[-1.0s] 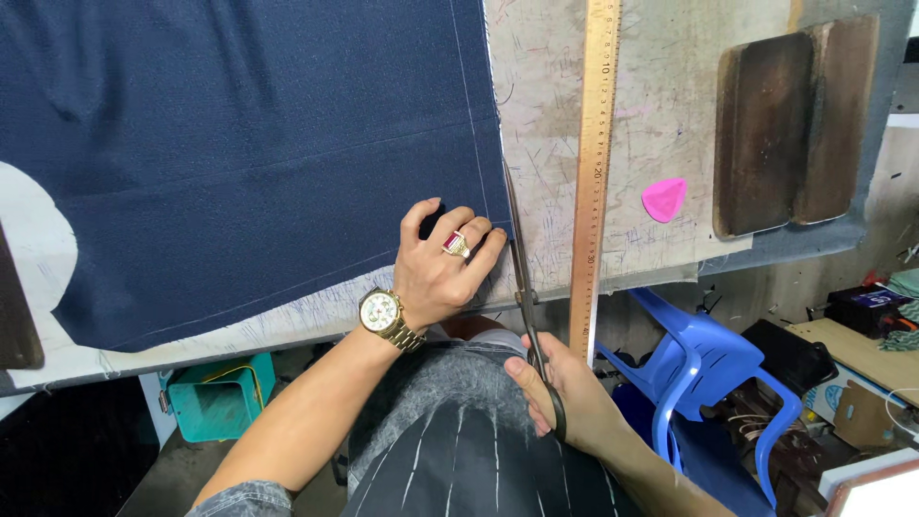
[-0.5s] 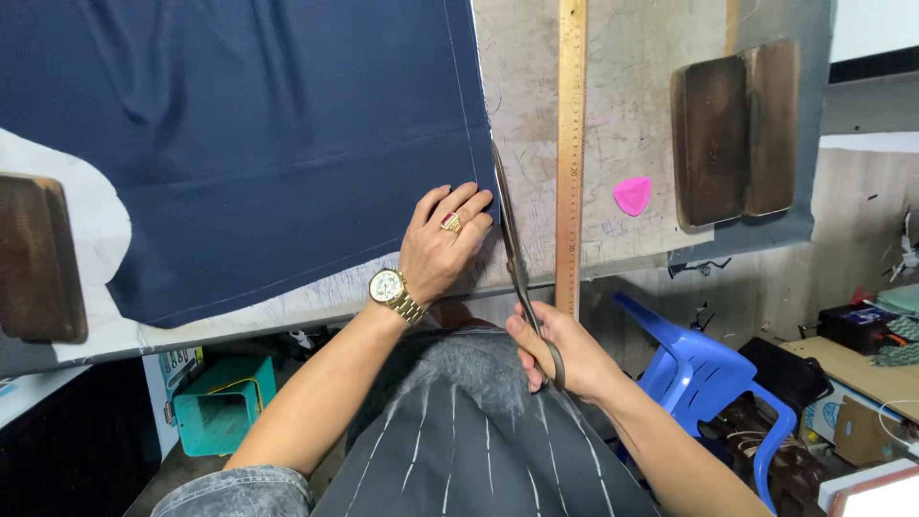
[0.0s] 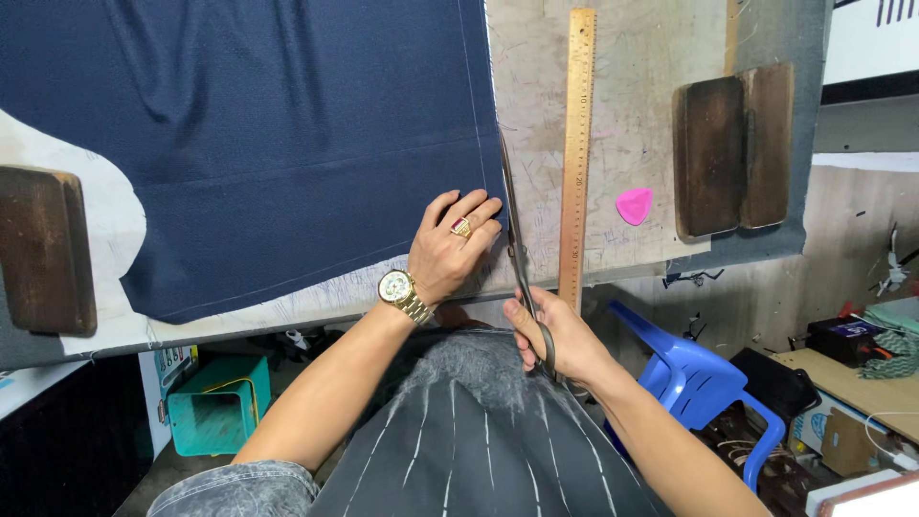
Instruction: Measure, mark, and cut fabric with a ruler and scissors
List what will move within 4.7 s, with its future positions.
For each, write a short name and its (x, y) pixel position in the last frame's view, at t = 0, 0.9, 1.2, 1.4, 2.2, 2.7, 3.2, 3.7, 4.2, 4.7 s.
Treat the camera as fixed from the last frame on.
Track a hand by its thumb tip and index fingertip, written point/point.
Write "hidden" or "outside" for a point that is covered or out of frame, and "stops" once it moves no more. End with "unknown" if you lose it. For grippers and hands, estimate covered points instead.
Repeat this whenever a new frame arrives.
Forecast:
large metal tailor's scissors: (517, 258) (516, 252) (518, 249) (518, 236) (516, 232) (514, 231) (513, 219) (513, 216) (512, 215) (511, 206)
right hand: (506, 299)/(505, 305) (503, 297)/(503, 302) (505, 298)/(504, 302) (506, 285)/(506, 288) (499, 277)/(502, 288) (499, 277)/(502, 291) (495, 265)/(497, 276) (494, 264)/(497, 276) (495, 265)/(498, 279) (493, 254)/(497, 267)

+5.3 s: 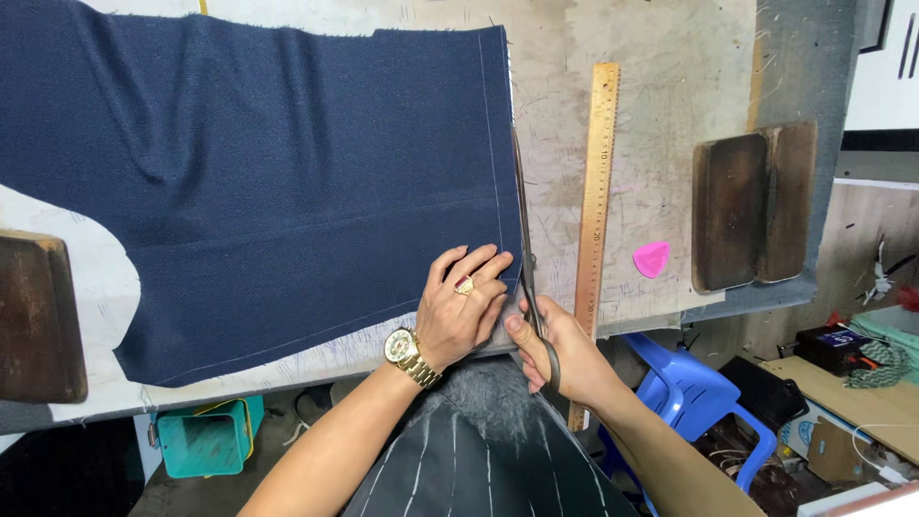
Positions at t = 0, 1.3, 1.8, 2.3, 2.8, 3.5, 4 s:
large metal tailor's scissors: (528, 261) (524, 235) (525, 231) (522, 204) (522, 203) (520, 184) (520, 185)
right hand: (508, 316)/(509, 321) (502, 290)/(505, 292) (505, 289)/(504, 293) (496, 257)/(504, 278) (495, 257)/(503, 276) (496, 234)/(504, 258) (495, 238)/(506, 264)

